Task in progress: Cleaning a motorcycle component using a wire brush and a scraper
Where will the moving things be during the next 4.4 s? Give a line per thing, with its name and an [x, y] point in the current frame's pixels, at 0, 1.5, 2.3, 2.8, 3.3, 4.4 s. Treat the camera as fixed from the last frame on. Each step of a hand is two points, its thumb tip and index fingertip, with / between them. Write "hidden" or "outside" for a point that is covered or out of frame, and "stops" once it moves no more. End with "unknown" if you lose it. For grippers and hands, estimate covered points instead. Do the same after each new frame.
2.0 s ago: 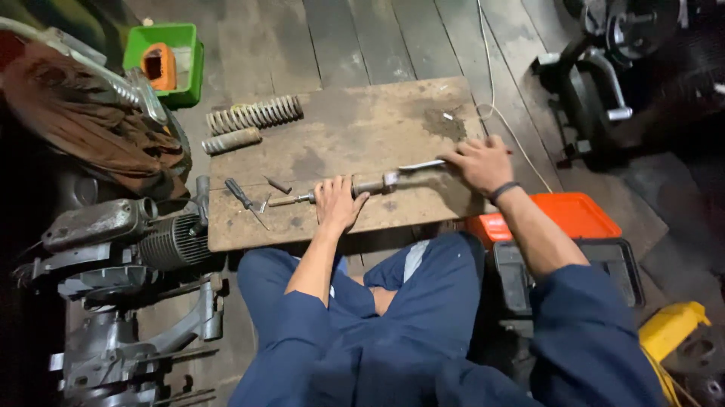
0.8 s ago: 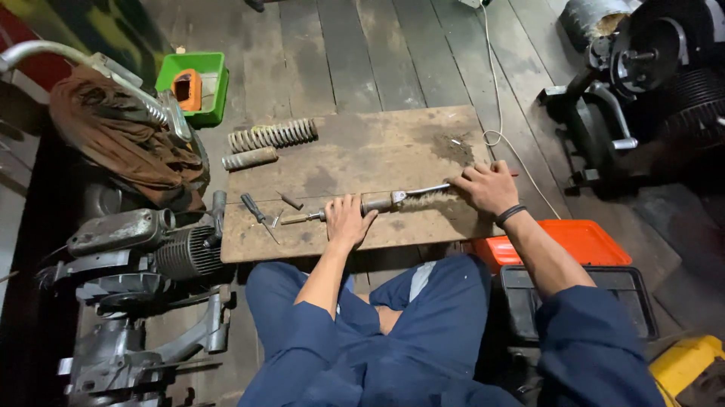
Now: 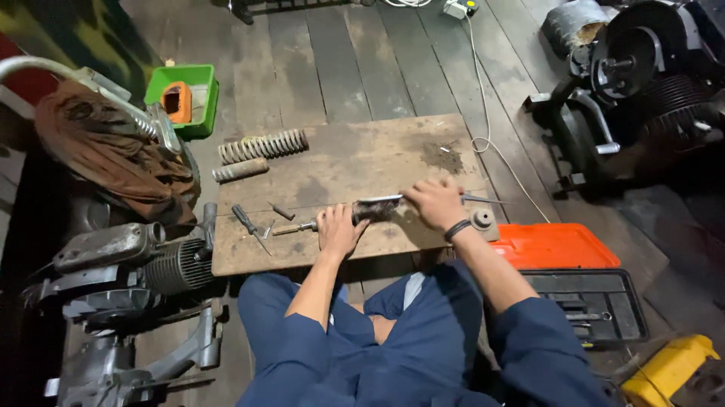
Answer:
wire brush with red handle: [412, 197] [427, 199] [438, 197] [403, 200] [429, 192] [438, 199]
right hand: [403, 200]/[406, 195] [421, 203]/[421, 199] [432, 203]/[432, 194] [395, 206]/[401, 200] [420, 196]/[426, 190] [429, 205]/[431, 199]

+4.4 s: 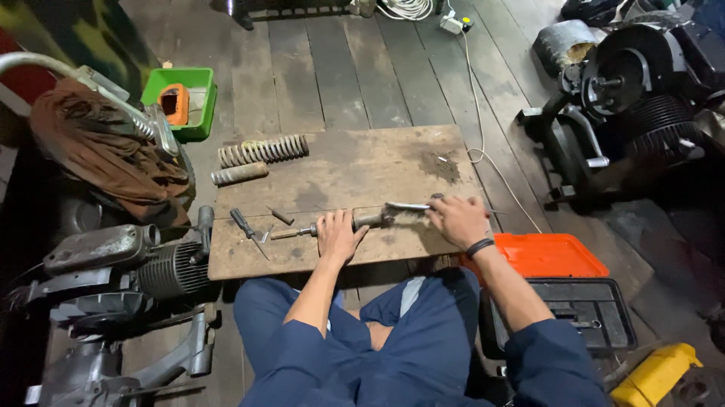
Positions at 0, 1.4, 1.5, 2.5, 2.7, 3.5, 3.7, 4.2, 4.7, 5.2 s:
wire brush with red handle: [437, 207] [434, 194] [406, 200] [428, 203] [417, 195] [403, 204] [398, 212] [421, 195] [446, 202] [402, 210]
right hand: [428, 212]/[430, 207] [424, 200]/[427, 191] [397, 205]/[400, 197] [425, 208]/[422, 202] [409, 197]/[416, 195] [394, 208]/[396, 201] [391, 216]/[392, 210] [413, 198]/[417, 195] [438, 205]/[442, 200] [402, 214]/[404, 209]

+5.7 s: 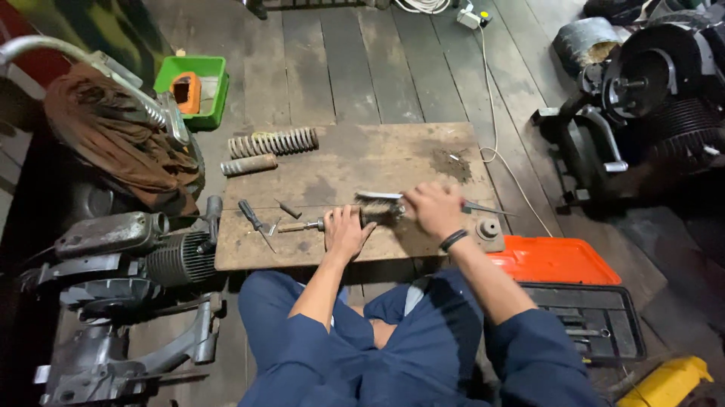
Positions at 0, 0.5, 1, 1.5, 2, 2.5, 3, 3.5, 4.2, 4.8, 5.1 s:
wire brush with red handle: [409, 198] [438, 198] [453, 197] [413, 206] [402, 205] [439, 195] [454, 204] [434, 208] [446, 207] [461, 200] [413, 205]
right hand: [404, 200]/[407, 196] [429, 199]/[435, 195] [447, 199]/[449, 194] [405, 211]/[409, 207] [395, 208]/[399, 203] [427, 198]/[432, 194] [444, 208]/[448, 202] [430, 212]/[428, 207] [441, 213]/[446, 206] [458, 203]/[458, 197] [407, 207]/[414, 206]

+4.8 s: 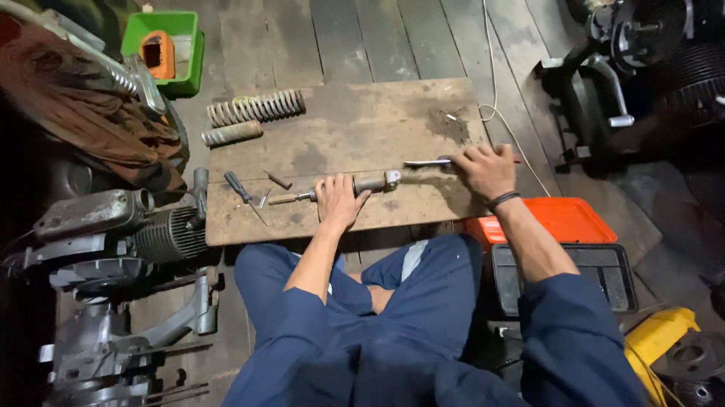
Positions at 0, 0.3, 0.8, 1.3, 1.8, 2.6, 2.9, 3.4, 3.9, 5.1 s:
wire brush with red handle: [459, 162] [408, 169] [462, 167] [447, 172] [444, 176] [455, 170] [451, 167] [428, 167] [427, 173] [429, 172]
right hand: [455, 165]/[455, 159] [402, 172]/[409, 170] [457, 169]/[462, 166] [449, 170]/[448, 167] [445, 176]/[447, 173] [452, 178]/[461, 174] [447, 174]/[454, 168] [427, 173]/[433, 168] [427, 178]/[433, 175] [428, 180]/[434, 180]

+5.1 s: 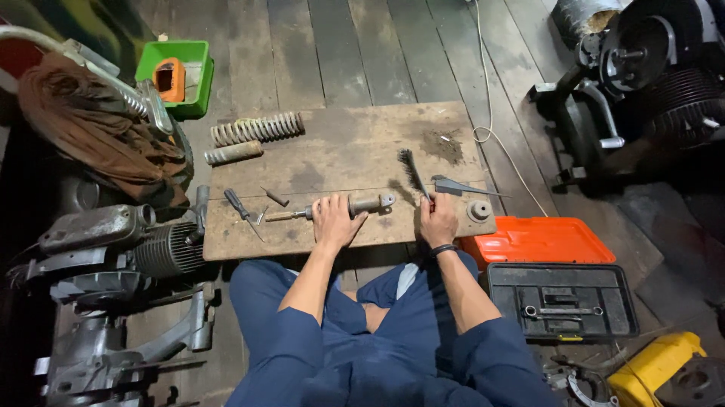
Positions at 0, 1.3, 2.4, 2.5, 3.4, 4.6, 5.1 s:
wire brush with red handle: [424, 191] [420, 191] [417, 194] [417, 193] [395, 196] [404, 190] [405, 188]
right hand: [423, 198]/[428, 198] [418, 199]/[426, 198] [415, 200]/[422, 196] [415, 200]/[423, 197] [379, 211]/[400, 200] [392, 199]/[405, 197] [389, 204]/[406, 195]

